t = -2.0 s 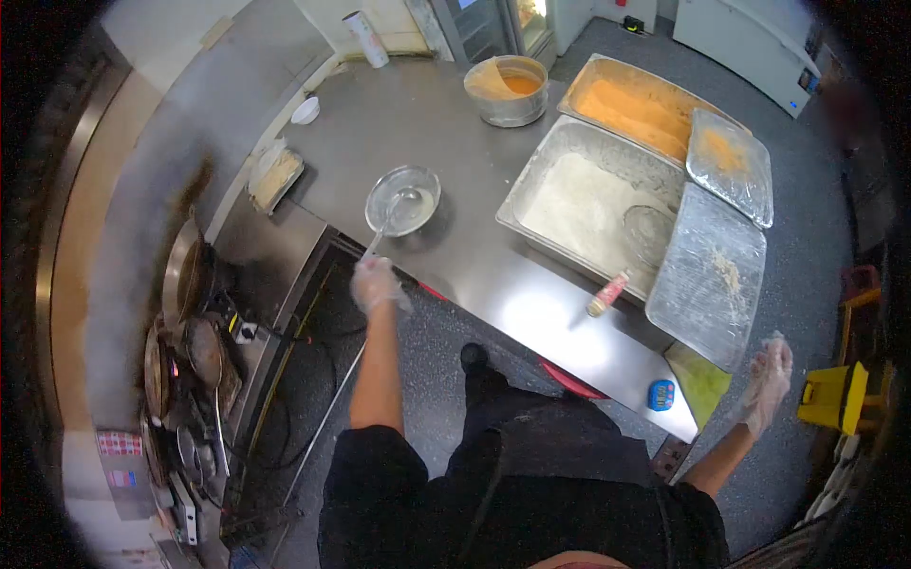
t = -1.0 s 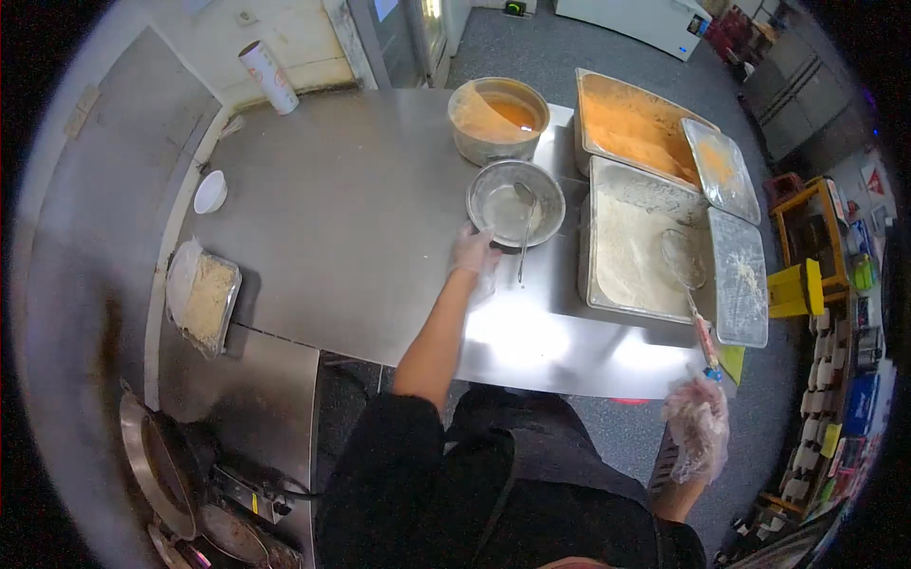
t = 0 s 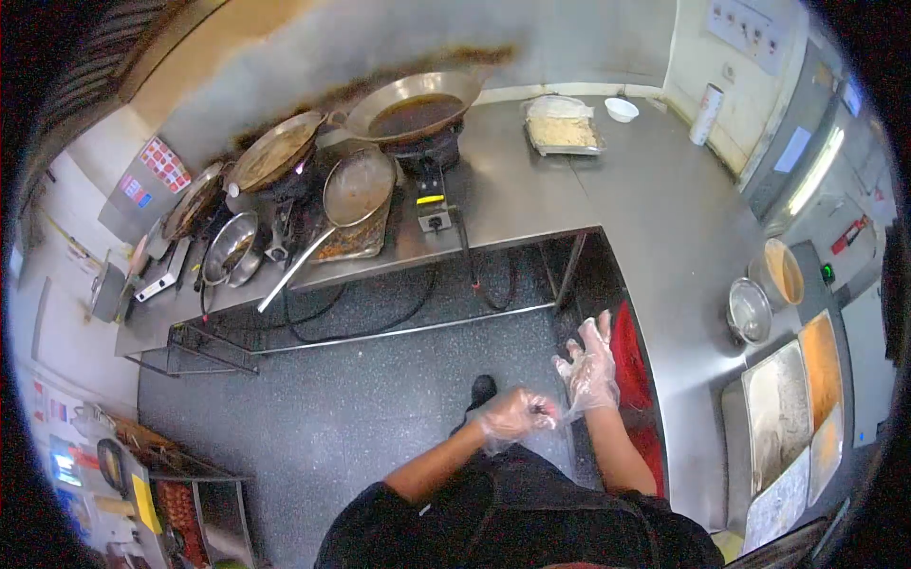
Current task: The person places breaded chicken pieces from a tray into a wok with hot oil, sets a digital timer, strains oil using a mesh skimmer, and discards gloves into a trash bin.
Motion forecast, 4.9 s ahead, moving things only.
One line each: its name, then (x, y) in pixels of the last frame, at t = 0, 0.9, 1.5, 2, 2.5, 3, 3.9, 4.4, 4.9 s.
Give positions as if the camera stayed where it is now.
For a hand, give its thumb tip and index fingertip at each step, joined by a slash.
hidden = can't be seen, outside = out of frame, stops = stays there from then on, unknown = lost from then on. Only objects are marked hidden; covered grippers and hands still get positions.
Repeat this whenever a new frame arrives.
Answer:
tray of shredded cheese: (562, 128) (562, 128) (562, 131) (559, 141) (553, 166) stops
small mesh skimmer: (232, 262) (232, 262) (232, 262) (232, 262) (232, 262) (232, 262) (226, 252) (225, 247) (214, 253)
left hand: (550, 418)/(552, 412) (439, 237)/(433, 240) (425, 232)/(434, 230) (440, 222)/(435, 225) (431, 230)/(440, 228) (377, 318)/(382, 320) (325, 456)/(332, 453) (271, 436)/(271, 439) (277, 428)/(277, 428)
right hand: (599, 323)/(609, 318) (566, 190)/(567, 193) (570, 144)/(568, 146) (564, 158)/(565, 161) (570, 189)/(571, 194) (428, 217)/(422, 217) (213, 257)/(221, 261) (228, 246)/(236, 245) (219, 265)/(217, 270)

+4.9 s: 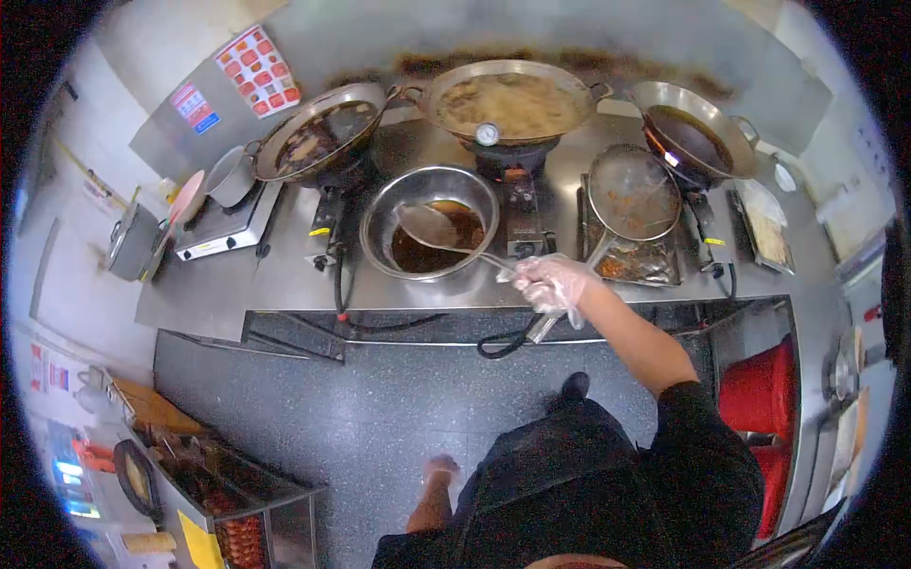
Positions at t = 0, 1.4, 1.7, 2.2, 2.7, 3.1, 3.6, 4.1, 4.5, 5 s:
small mesh skimmer: (428, 225) (697, 144) (683, 142) (697, 144) (726, 155) hidden hidden hidden hidden hidden
left hand: (458, 467)/(451, 464) (545, 401)/(538, 403) (536, 398)/(526, 398) (509, 400)/(499, 399) (518, 393)/(510, 390) (643, 406)/(637, 401) (764, 495)/(762, 493) (788, 535)/(791, 534) (794, 537)/(795, 531) (785, 547)/(785, 543)
right hand: (525, 271)/(515, 277) (745, 160)/(742, 153) (743, 165)/(741, 164) (760, 178)/(758, 181) (784, 226)/(774, 227) (689, 545)/(688, 542) outside (780, 554)/(779, 554) (786, 553)/(785, 554) (783, 554)/(787, 549)

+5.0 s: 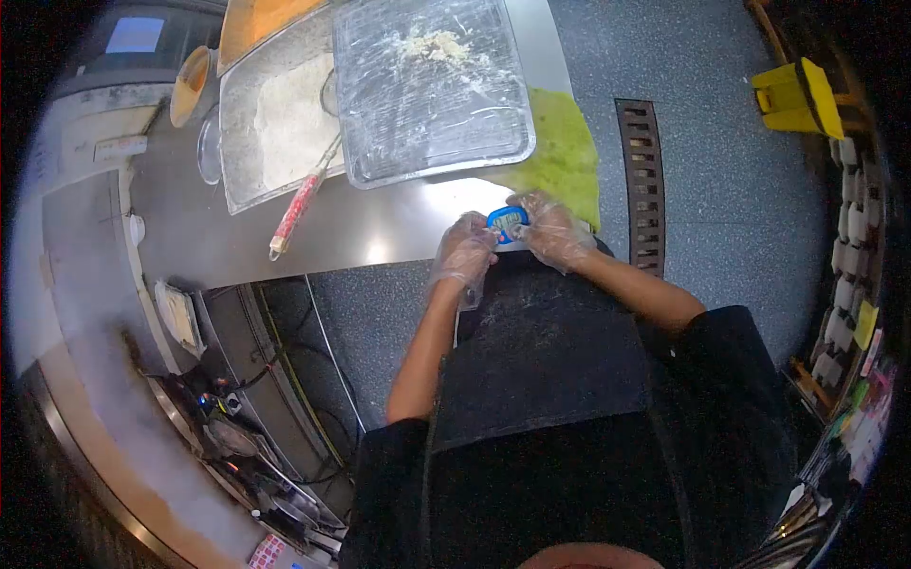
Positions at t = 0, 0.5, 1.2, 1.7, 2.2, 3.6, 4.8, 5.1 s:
blue digital timer: (508, 223) (507, 228) (507, 230) (512, 227) (513, 225) (529, 205) stops
left hand: (493, 237)/(487, 227) (489, 240)/(480, 220) (489, 241)/(480, 222) (499, 237)/(491, 212) (506, 238)/(496, 213) (462, 450)/(457, 446) (328, 524)/(328, 520) (310, 520)/(309, 518)
right hand: (519, 228)/(515, 205) (514, 239)/(508, 208) (514, 241)/(509, 209) (531, 235)/(521, 206) (533, 238)/(524, 209) (355, 450)/(343, 437) (262, 446)/(265, 443) (266, 448)/(269, 448)

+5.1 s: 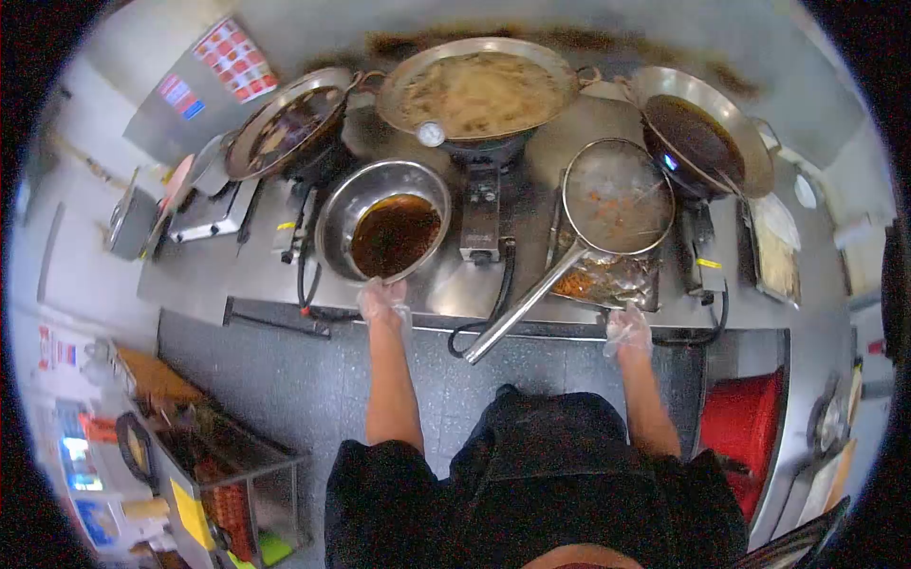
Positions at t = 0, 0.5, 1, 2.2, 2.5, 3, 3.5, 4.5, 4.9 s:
small mesh skimmer: (707, 159) (707, 159) (707, 159) (707, 159) (707, 159) (704, 139) (702, 136) (692, 154) (692, 149)
foil-lined tray: (606, 270) (598, 282) (592, 285) stops
large long-handled mesh strainer: (618, 196) (603, 204) (594, 204) stops
left hand: (378, 277)/(383, 276) (354, 290)/(360, 284) (363, 313)/(373, 305) (574, 442)/(565, 433) (570, 445)/(561, 443) (550, 405)/(543, 406) (573, 402)/(565, 403) (600, 426)/(596, 423) (612, 431)/(607, 430)
right hand: (632, 305)/(630, 311) (630, 312)/(632, 313) (603, 327)/(615, 326) (786, 342)/(782, 339) (789, 248)/(786, 238) (760, 174)/(760, 166) (777, 135)/(775, 138) (795, 201)/(792, 199) (799, 207)/(795, 212)

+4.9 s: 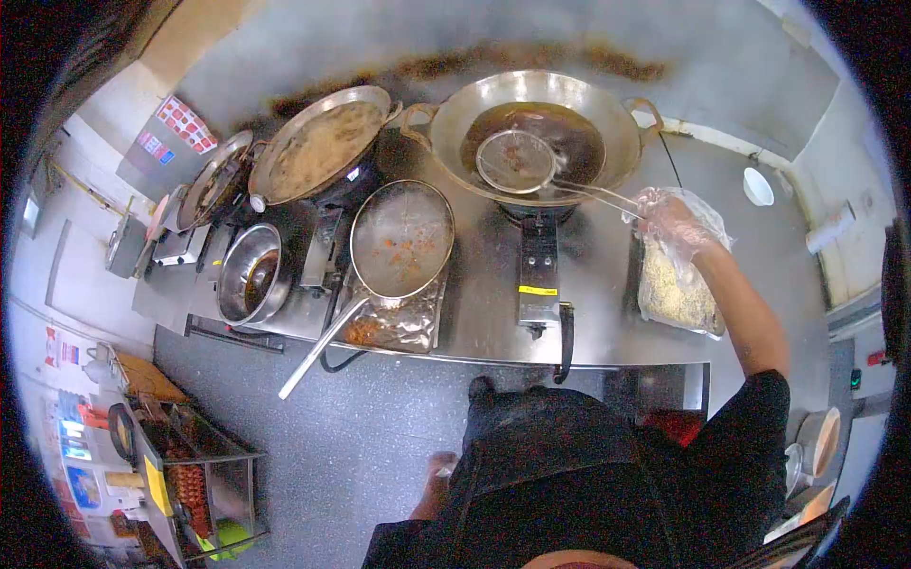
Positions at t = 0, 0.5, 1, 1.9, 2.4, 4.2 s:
small mesh skimmer: (515, 161) (514, 161) (512, 160) (196, 232) (232, 281) (226, 283)
left hand: (455, 461)/(451, 459) (457, 470)/(451, 468) (434, 474)/(427, 471) (350, 496)/(350, 496) (352, 495)/(350, 495) (300, 429)/(306, 432)
right hand: (638, 204)/(635, 213) (635, 214)/(628, 205) (625, 215)/(621, 204) (223, 248)/(228, 244) (275, 303)/(277, 293) (300, 355)/(310, 341)

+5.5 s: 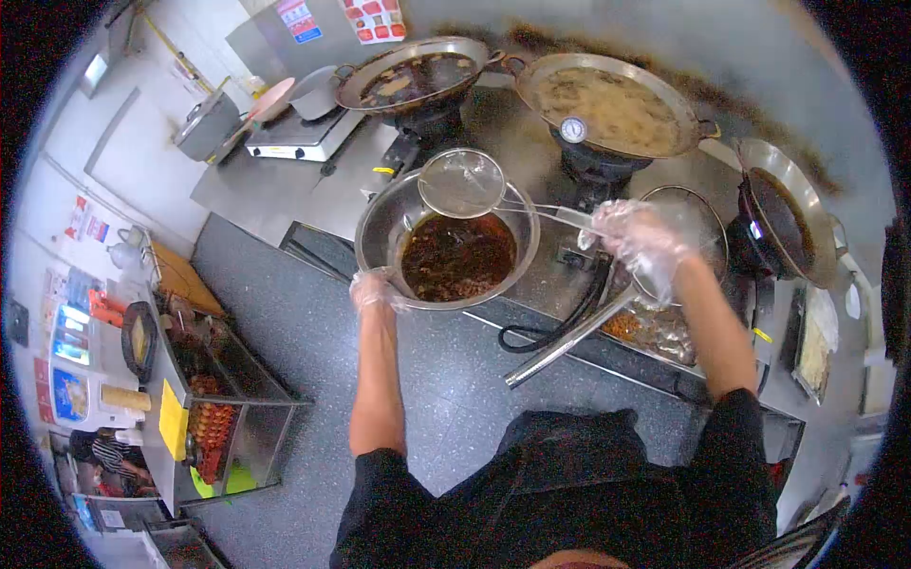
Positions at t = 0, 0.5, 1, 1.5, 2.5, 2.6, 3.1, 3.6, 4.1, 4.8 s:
small mesh skimmer: (461, 184) (632, 65) (847, 201) (845, 243) (843, 241) (843, 242) (846, 246) stops
large steel bowl of oil: (447, 238) (465, 165) (711, 117) (789, 137) (804, 135) (808, 137) (816, 133) (818, 132) (822, 133) (828, 132)
left hand: (386, 269)/(384, 266) (358, 188)/(358, 183) (710, 106)/(695, 106) (805, 116)/(794, 108) (831, 107)/(818, 95) (836, 110)/(824, 98) (848, 118)/(837, 105) unknown
right hand: (599, 220)/(595, 229) (782, 136)/(778, 147) (876, 252)/(872, 253) (864, 296)/(859, 293) (860, 300)/(856, 295) (860, 300)/(856, 295) (862, 299)/(860, 298) (862, 306)/(859, 300) (862, 311)/(859, 302) (862, 303)/(859, 310)

